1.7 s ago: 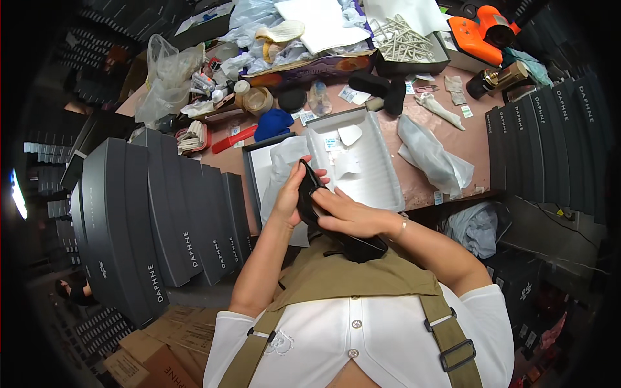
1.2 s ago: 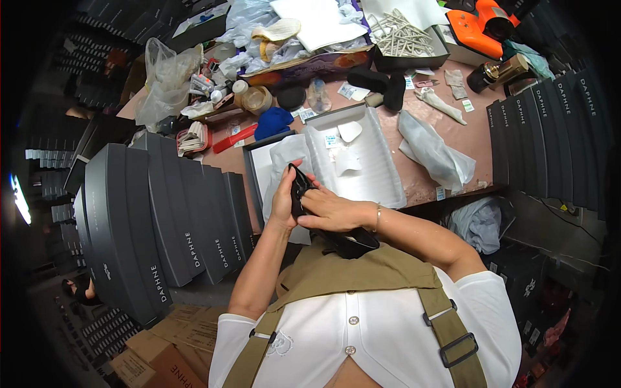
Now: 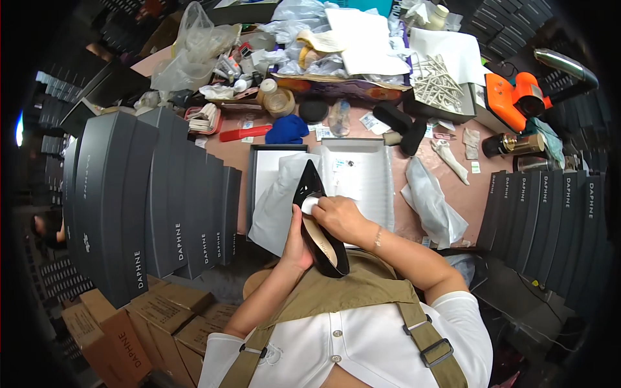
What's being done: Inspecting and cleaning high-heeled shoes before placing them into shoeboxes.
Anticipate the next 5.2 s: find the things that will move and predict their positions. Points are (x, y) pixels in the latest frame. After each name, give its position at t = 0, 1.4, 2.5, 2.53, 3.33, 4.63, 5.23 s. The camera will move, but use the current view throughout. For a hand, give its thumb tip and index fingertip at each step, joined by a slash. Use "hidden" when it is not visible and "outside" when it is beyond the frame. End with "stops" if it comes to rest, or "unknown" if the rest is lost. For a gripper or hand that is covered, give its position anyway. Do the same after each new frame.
black patent high-heeled shoe: (318, 223) (314, 221) (316, 214) (316, 215) (334, 215) (340, 224) (332, 204)
small white tissue paper stuffing: (349, 189) (349, 195) (307, 208) (309, 207) (335, 199) (347, 212) (331, 189)
left hand: (293, 204)/(321, 203) (297, 211)/(309, 210) (309, 212)/(306, 197) (311, 212)/(308, 197) (333, 212)/(325, 192) (343, 235)/(329, 204) (318, 230)/(314, 207)
right hand: (318, 220)/(321, 216) (356, 199)/(353, 189) (320, 224)/(315, 214) (322, 221)/(318, 211) (334, 206)/(352, 162) (343, 257)/(338, 249) (348, 235)/(352, 231)

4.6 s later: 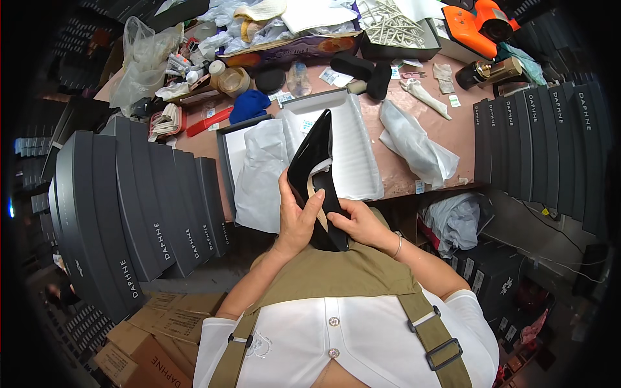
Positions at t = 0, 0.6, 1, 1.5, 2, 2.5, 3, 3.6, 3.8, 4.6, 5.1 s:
black patent high-heeled shoe: (317, 182) (303, 163) (318, 164) (376, 120) (377, 51) outside outside outside outside stops
small white tissue paper stuffing: (321, 167) (297, 147) (307, 157) (370, 107) (367, 33) outside outside outside outside stops
left hand: (320, 191)/(299, 163) (292, 192)/(286, 171) (337, 156)/(363, 155) (385, 131)/(399, 131) (388, 63)/(401, 66) (417, 6)/(427, 12) outside outside outside outside outside
right hand: (331, 217)/(324, 210) (328, 191)/(333, 187) (360, 162)/(352, 155) (404, 118)/(402, 126) (443, 42)/(441, 41) (451, 25)/(455, 18) (452, 25)/(457, 24) stops

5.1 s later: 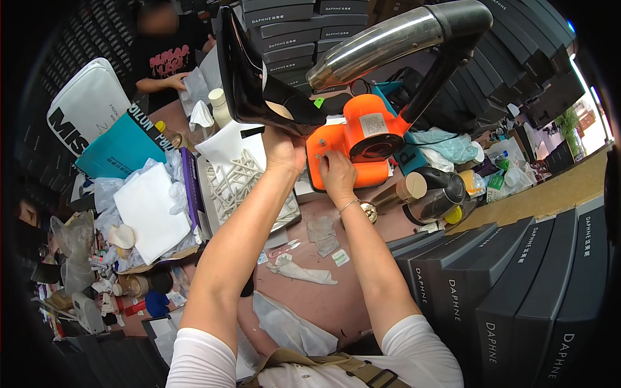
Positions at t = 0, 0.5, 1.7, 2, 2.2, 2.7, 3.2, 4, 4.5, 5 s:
black patent high-heeled shoe: (260, 85) (263, 87) (269, 86) (244, 158) (230, 231) (240, 324) (240, 344) (239, 345) (240, 345) (244, 347)
small white tissue paper stuffing: (264, 74) (267, 74) (269, 72) (238, 136) (223, 214) (239, 314) (231, 331) (232, 333) (233, 333) (246, 335)
left hand: (271, 109)/(286, 100) (277, 109)/(292, 99) (286, 108)/(297, 103) (268, 179)/(288, 173) (237, 248)/(261, 243) (253, 340)/(270, 332) (251, 354)/(270, 347) (252, 356)/(269, 349) (254, 358)/(269, 352) (257, 357)/(273, 353)
right hand: (324, 159)/(327, 155) (324, 159)/(327, 155) (324, 159)/(328, 156) (324, 158)/(328, 144) (288, 234)/(286, 199) (260, 340)/(262, 333) (262, 359)/(259, 351) (257, 359)/(257, 353) (270, 362)/(261, 355) (267, 364)/(264, 361)

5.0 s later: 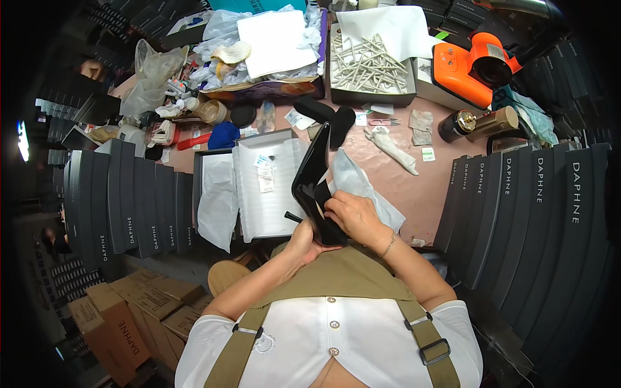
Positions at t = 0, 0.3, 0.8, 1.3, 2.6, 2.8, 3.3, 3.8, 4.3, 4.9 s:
black patent high-heeled shoe: (313, 188) (314, 188) (313, 186) (318, 188) (329, 196) (317, 188) (353, 77) outside outside outside
small white tissue paper stuffing: (324, 175) (324, 174) (322, 172) (330, 174) (324, 172) (324, 172) (355, 54) outside outside outside
left hand: (319, 207)/(335, 212) (320, 208)/(336, 214) (320, 208)/(336, 213) (321, 208)/(338, 214) (322, 212)/(336, 212) (322, 208)/(340, 212) (358, 95)/(374, 98) (417, 8)/(428, 11) outside/(438, 2) (416, 2)/(427, 5)
right hand: (330, 214)/(330, 207) (331, 215)/(333, 210) (334, 216)/(333, 208) (332, 216)/(332, 208) (344, 212)/(340, 208) (345, 217)/(336, 209) (405, 128)/(400, 117) (403, 138)/(398, 133) (404, 142)/(400, 137) (442, 68)/(453, 60)

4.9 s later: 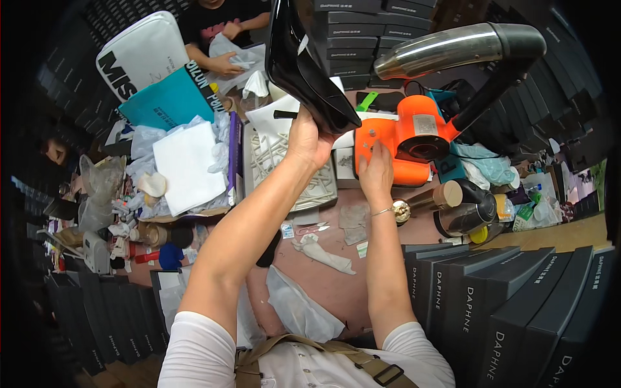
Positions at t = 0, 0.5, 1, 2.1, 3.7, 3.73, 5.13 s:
black patent high-heeled shoe: (305, 76) (179, 298) (194, 313) (208, 335) (205, 333) stops
small white tissue paper stuffing: (303, 44) (169, 280) (189, 297) (211, 321) stops
off-white cleaning rag: (322, 254) (322, 254) (306, 259) (217, 357) (209, 363) (207, 362) (206, 358)
left hand: (313, 95)/(329, 92) (191, 308)/(200, 296) (199, 327)/(213, 323) (204, 349)/(215, 349) (204, 348)/(213, 348) stops
right hand: (365, 155)/(378, 140) (359, 161)/(367, 145) (301, 245)/(305, 244) (222, 365)/(216, 360) (215, 367)/(212, 363) (215, 366)/(212, 362) (210, 360)/(209, 355)

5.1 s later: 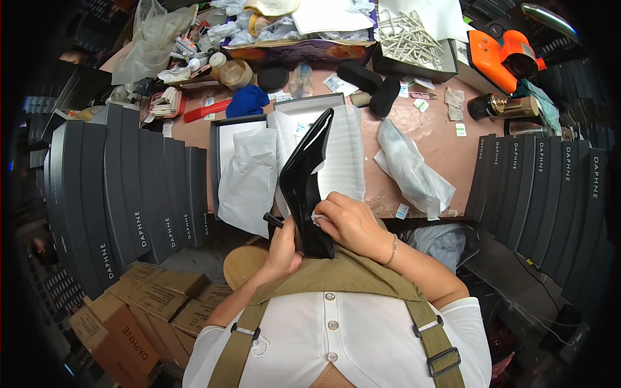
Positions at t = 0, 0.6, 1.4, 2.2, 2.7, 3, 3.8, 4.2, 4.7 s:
black patent high-heeled shoe: (304, 186) (302, 186) (302, 187) (306, 188) (301, 185) (253, 174) (240, 153) (237, 155) (239, 166)
small white tissue paper stuffing: (318, 167) (316, 169) (317, 170) (321, 173) (313, 167) (252, 153) (233, 135) (230, 137) (236, 146)
off-white cleaning rag: (317, 218) (314, 216) (319, 226) (321, 227) (322, 225) (277, 141) (224, 70) (234, 60) (226, 72)
left hand: (292, 214)/(308, 211) (291, 215)/(307, 212) (291, 216)/(307, 213) (291, 216)/(310, 212) (289, 211)/(307, 207) (252, 201)/(270, 188) (240, 175)/(253, 160) (237, 178)/(250, 161) (239, 190)/(254, 174)
right hand: (321, 222)/(322, 212) (324, 227)/(319, 219) (326, 237)/(322, 229) (328, 238)/(325, 232) (330, 229)/(324, 217) (289, 126)/(284, 123) (231, 63)/(222, 57) (242, 56)/(240, 41) (233, 69)/(228, 53)

